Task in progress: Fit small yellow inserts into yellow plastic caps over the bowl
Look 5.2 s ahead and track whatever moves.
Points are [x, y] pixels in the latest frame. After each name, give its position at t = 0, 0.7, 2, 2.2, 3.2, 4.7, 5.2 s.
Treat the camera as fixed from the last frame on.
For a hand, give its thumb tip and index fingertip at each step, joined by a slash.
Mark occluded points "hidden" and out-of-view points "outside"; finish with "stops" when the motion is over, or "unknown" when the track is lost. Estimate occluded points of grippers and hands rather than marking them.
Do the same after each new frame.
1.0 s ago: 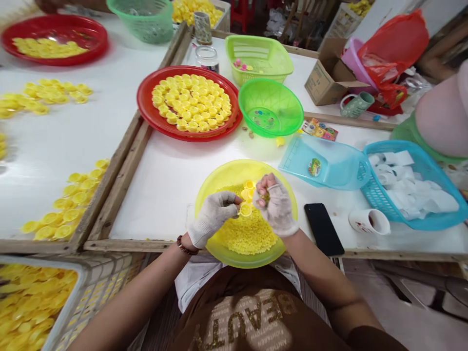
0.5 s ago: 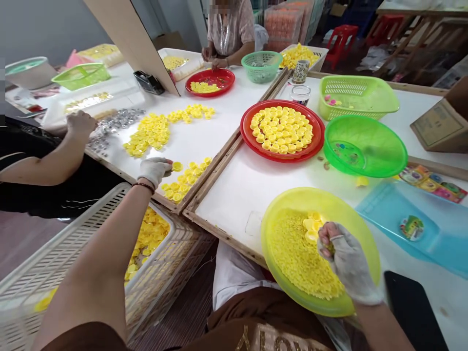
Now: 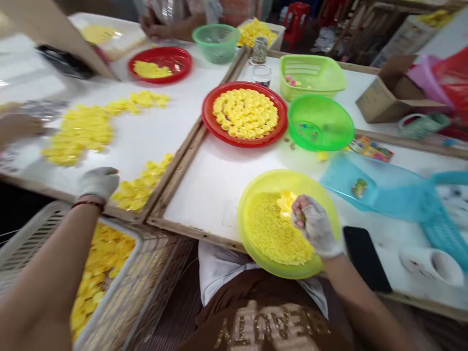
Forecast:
yellow plastic cap: hidden hidden [289, 220] [289, 221] hidden [170, 159] hidden
left hand: [129, 171]/[127, 174] [276, 202]/[278, 205] [289, 227]/[289, 220] [289, 227]/[287, 222] [277, 215]/[279, 212] [175, 164]/[171, 157] [139, 169]/[130, 177]
right hand: [301, 198]/[301, 211] [326, 193]/[318, 205] [324, 193]/[312, 206] [319, 196]/[308, 208] [278, 214]/[287, 220] [271, 227]/[277, 238] [282, 233]/[281, 239]

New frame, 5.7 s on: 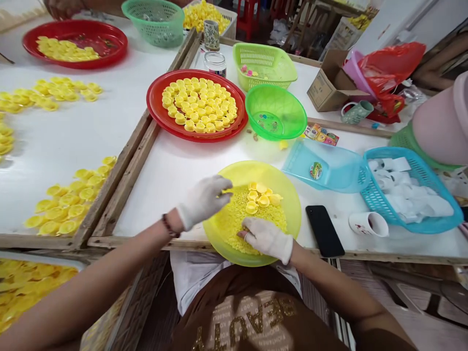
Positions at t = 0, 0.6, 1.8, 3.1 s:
yellow plastic cap: hidden [254, 210] [250, 210] [242, 208]
left hand: [235, 181]/[231, 172] [254, 213]/[253, 204] [246, 216]/[255, 197] [240, 216]/[244, 198]
right hand: [238, 233]/[243, 229] [271, 176]/[269, 188] [254, 210]/[244, 198] [251, 209]/[249, 208]

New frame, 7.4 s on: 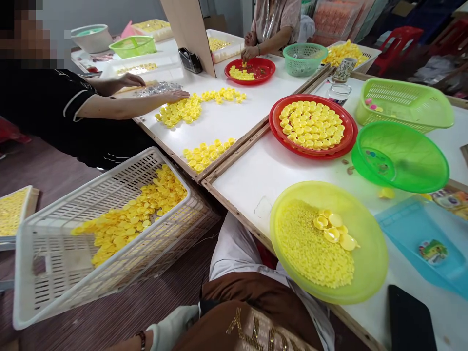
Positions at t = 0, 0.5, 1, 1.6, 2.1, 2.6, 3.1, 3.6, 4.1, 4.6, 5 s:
yellow plastic cap: hidden hidden hidden hidden hidden [314, 221] [320, 231] [320, 224] [265, 167] hidden hidden

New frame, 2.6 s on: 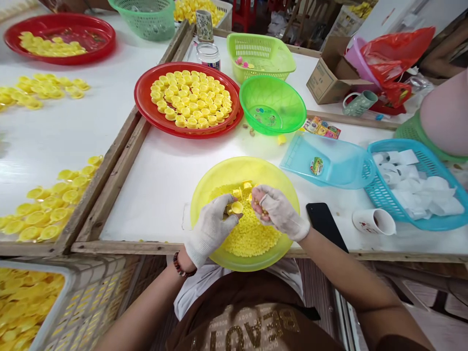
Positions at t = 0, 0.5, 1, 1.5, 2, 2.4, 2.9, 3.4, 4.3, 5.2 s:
yellow plastic cap: [237, 208] [244, 215] [240, 210] [145, 188] hidden hidden hidden hidden hidden hidden
yellow plastic cap: hidden hidden hidden hidden hidden hidden hidden hidden [250, 208] [239, 212]
left hand: [237, 214]/[237, 203] [247, 220]/[244, 213] [236, 214]/[238, 207] [149, 191]/[143, 182] [44, 180]/[25, 179] [44, 163]/[39, 165] [240, 196]/[242, 189] [249, 204]/[253, 208] [249, 212]/[244, 202] [240, 217]/[240, 205]
right hand: [251, 189]/[256, 202] [252, 174]/[252, 187] [250, 204]/[258, 211] [252, 228]/[248, 229] [249, 225]/[247, 229] [241, 220]/[242, 219] [236, 219]/[238, 221] [269, 171]/[267, 185] [255, 207]/[260, 213] [251, 208]/[249, 213]

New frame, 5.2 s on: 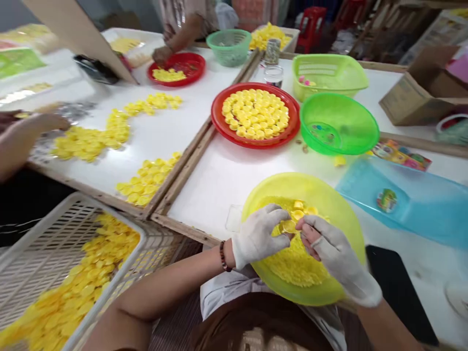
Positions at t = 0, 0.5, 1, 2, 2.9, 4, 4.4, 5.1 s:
yellow plastic cap: hidden hidden hidden [305, 229] [167, 143] hidden hidden hidden
handful of small yellow inserts: hidden hidden hidden hidden hidden [332, 232] [340, 220] [337, 226]
right hand: [304, 226]/[299, 231] [291, 236]/[292, 244] [274, 254]/[282, 247] [341, 192]/[330, 205] [289, 239]/[288, 246] [330, 209]/[324, 222] [361, 195]/[342, 209] [356, 202]/[341, 216]

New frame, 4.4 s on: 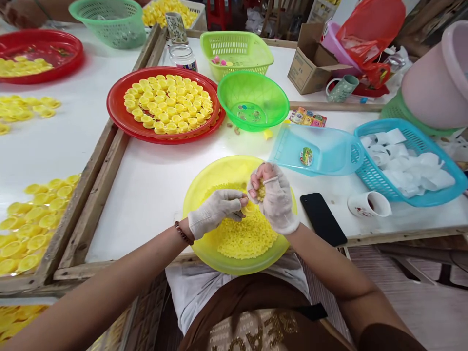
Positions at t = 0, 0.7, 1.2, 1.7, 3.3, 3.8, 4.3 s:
yellow plastic cap: hidden hidden hidden hidden hidden [254, 202] [237, 205]
left hand: [251, 201]/[248, 204] [247, 207]/[247, 206] [243, 206]/[244, 208] [239, 204]/[236, 205] [222, 183]/[222, 176] [254, 207]/[256, 202] [239, 212]/[237, 203]
right hand: [268, 164]/[262, 182] [266, 172]/[262, 188] [260, 175]/[257, 191] [266, 174]/[265, 188] [235, 219]/[241, 221] [264, 165]/[265, 175] [260, 175]/[264, 186]

